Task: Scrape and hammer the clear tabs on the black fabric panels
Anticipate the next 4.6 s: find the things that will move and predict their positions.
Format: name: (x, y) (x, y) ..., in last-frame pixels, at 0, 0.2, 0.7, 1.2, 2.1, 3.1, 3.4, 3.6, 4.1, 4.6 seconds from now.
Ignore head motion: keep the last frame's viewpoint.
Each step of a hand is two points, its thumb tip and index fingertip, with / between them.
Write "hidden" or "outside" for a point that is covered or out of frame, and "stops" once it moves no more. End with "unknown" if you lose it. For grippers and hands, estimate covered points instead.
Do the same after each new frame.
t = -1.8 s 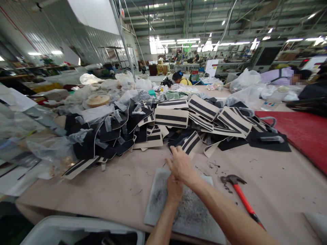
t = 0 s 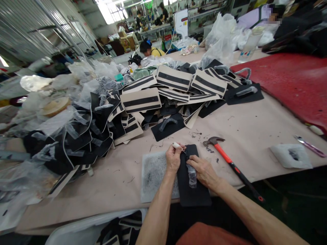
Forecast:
claw hammer with red and black handle: (232, 166) (232, 166) (232, 166) (232, 168) (217, 159) (232, 161) stops
small white-handled punch tool: (177, 146) (178, 146) (187, 150) (185, 150) (183, 151) (185, 149) (186, 150) (185, 152) (163, 134) (165, 149)
left hand: (181, 146)/(180, 145) (181, 146)/(180, 145) (189, 151)/(190, 148) (188, 152)/(189, 150) (187, 152)/(189, 151) (189, 150)/(187, 149) (193, 149)/(186, 151) (192, 156)/(191, 152) (171, 137)/(169, 135) (170, 148)/(168, 146)
right hand: (194, 166)/(186, 165) (194, 165)/(186, 164) (215, 161)/(212, 152) (223, 155)/(222, 162) (210, 156)/(216, 162) (190, 170)/(185, 169) (191, 170)/(184, 168) (191, 170)/(184, 169) (191, 168)/(183, 164) (188, 167)/(190, 155)

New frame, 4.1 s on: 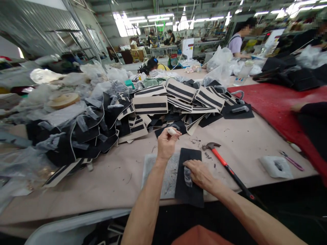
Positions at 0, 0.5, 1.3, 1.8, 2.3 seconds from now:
small white-handled punch tool: (173, 132) (169, 148) (183, 148) (189, 150) (189, 151)
left hand: (180, 135)/(178, 133) (175, 147)/(172, 146) (187, 148)/(184, 147) (192, 153)/(192, 150) (192, 154)/(192, 151)
right hand: (192, 168)/(184, 164) (189, 167)/(191, 156) (189, 168)/(189, 164) (208, 162)/(207, 155) (220, 154)/(219, 160)

